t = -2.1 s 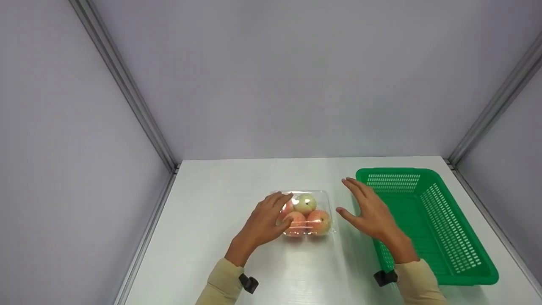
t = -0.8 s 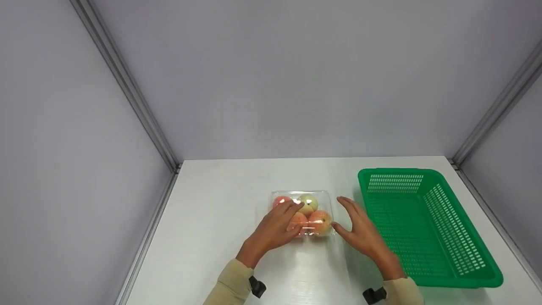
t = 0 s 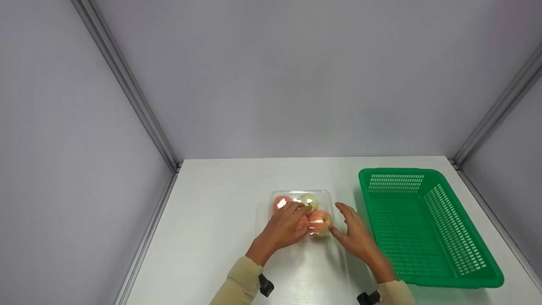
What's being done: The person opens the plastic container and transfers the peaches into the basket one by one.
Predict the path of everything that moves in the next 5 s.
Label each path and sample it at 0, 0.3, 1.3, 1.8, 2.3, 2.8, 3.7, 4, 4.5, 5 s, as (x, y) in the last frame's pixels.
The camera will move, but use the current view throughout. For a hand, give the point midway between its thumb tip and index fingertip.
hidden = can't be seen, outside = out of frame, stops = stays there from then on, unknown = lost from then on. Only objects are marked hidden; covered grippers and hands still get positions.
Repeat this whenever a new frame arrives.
left hand: (309, 214) (311, 215) (312, 218) (311, 221) (312, 220) (314, 221) (314, 223) (314, 223) (314, 220) (319, 223)

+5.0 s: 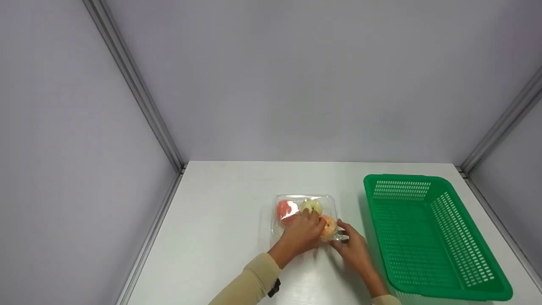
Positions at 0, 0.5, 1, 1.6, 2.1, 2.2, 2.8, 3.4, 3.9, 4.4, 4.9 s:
right hand: (334, 229) (335, 229) (335, 229) (335, 230) (334, 232) (334, 232) (333, 233) (333, 233) (333, 233) (336, 224) (324, 220)

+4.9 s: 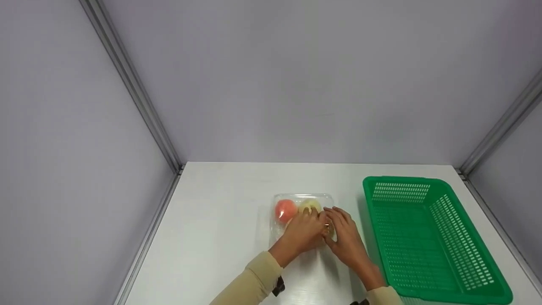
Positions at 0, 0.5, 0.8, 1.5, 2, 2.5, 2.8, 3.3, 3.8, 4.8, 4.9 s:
left hand: (322, 221) (316, 221) (303, 222) (282, 222) (281, 222) (278, 223) (278, 223) (275, 222) (277, 221) (279, 226) (279, 226)
right hand: (323, 222) (322, 224) (323, 224) (322, 223) (311, 226) (303, 226) (300, 226) (297, 226) (293, 226) stops

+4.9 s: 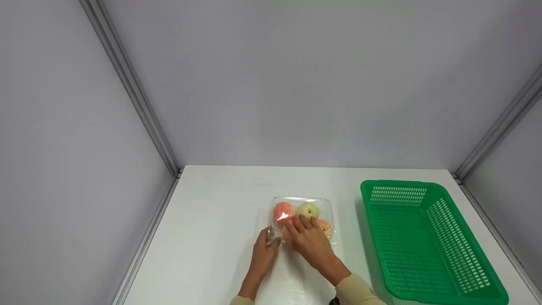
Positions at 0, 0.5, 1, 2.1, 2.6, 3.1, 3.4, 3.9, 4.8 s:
right hand: (291, 230) (290, 230) (292, 228) (289, 227) (293, 219) (294, 213) (293, 209) (292, 205) (301, 188)

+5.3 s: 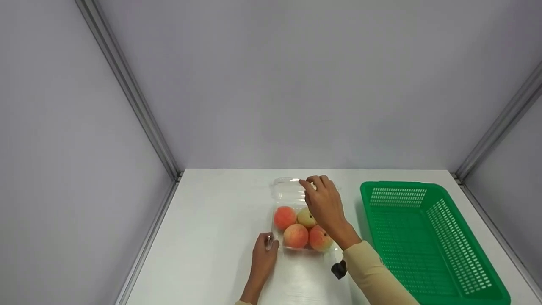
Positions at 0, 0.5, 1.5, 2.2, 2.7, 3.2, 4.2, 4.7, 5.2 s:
right hand: (304, 184) (305, 186) (311, 193) (308, 207) (309, 216) (313, 220) (315, 229) (314, 232) (312, 232)

